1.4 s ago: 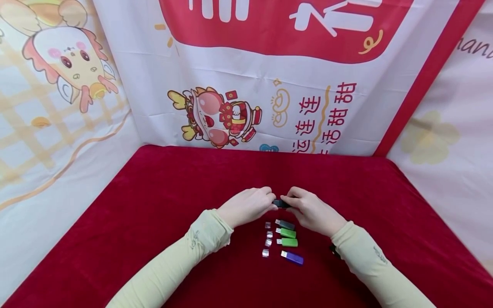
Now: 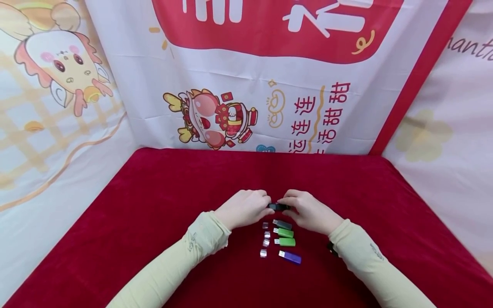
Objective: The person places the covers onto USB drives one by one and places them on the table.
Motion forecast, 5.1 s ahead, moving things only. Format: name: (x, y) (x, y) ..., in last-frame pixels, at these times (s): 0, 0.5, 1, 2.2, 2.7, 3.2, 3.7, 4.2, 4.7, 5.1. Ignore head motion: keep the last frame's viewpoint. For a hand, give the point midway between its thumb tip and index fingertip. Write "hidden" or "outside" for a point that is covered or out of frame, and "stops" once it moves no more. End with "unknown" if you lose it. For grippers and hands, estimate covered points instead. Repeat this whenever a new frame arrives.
left hand: (265, 210) (254, 210) (253, 213) (254, 213) (248, 218) stops
right hand: (277, 211) (282, 212) (282, 216) (283, 221) (283, 224) stops

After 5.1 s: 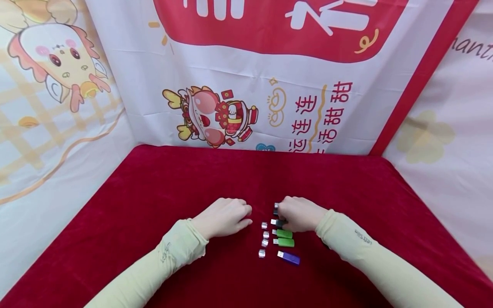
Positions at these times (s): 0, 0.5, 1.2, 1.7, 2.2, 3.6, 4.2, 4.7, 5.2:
gray USB drive: (280, 222) (280, 222) (282, 223) (285, 212) (286, 209) stops
left hand: (244, 221) (244, 222) (243, 221) (244, 221) (246, 224) (258, 224) (261, 225) stops
right hand: (280, 226) (280, 225) (281, 226) (280, 218) (279, 214) stops

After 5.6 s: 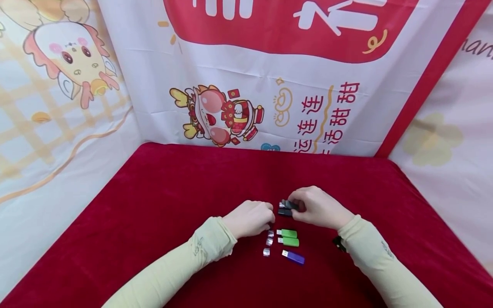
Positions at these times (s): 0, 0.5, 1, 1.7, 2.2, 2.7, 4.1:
clear USB cap: (270, 223) (270, 214) (270, 205) (270, 197) (271, 200) (274, 203) (278, 205)
left hand: (266, 226) (264, 223) (264, 208) (266, 200) (267, 202) (268, 204) (273, 206)

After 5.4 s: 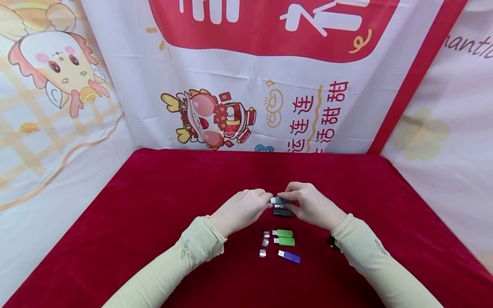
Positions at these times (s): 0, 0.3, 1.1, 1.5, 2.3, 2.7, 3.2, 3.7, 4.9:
gray USB drive: (280, 201) (280, 201) (279, 203) (277, 205) (283, 217) stops
clear USB cap: (273, 200) (272, 201) (272, 202) (271, 205) (277, 218) stops
left hand: (266, 205) (265, 205) (264, 206) (263, 208) (239, 222) (239, 224) (244, 226) stops
right hand: (276, 204) (276, 203) (275, 205) (274, 211) (280, 224) (283, 226) (282, 231) stops

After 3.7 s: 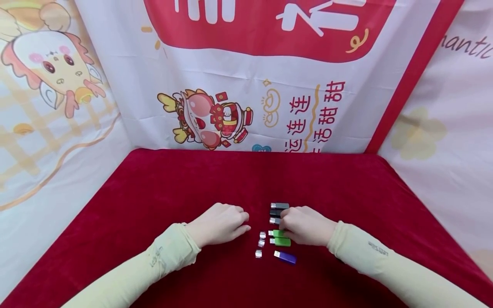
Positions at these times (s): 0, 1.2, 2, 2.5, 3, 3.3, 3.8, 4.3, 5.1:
green USB drive: (279, 234) (276, 234) (277, 219) (282, 205) (282, 205) (282, 205) (282, 205) (282, 205) (278, 209)
clear USB cap: (263, 235) (263, 235) (263, 235) (263, 234) (262, 234) (262, 229) (262, 220) (261, 212) (264, 205)
left hand: (241, 228) (240, 229) (253, 230) (258, 233) (257, 234) (258, 234) (256, 229) (254, 220) (259, 207)
right hand: (281, 235) (279, 233) (273, 224) (277, 211) (278, 210) (277, 211) (277, 211) (277, 210) (274, 214)

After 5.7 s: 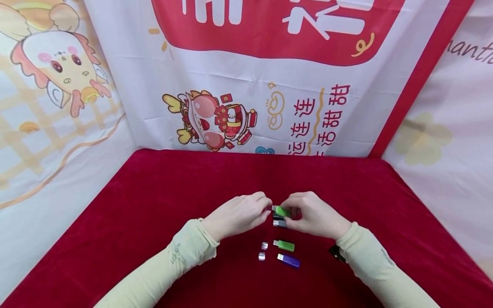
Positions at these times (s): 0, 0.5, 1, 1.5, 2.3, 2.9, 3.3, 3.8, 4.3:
green USB drive: (282, 211) (281, 211) (281, 213) (281, 215) (281, 211) (280, 208) (280, 206) stops
right hand: (277, 217) (276, 218) (276, 218) (277, 219) (277, 218) (277, 213) (275, 210) (276, 204) (275, 205)

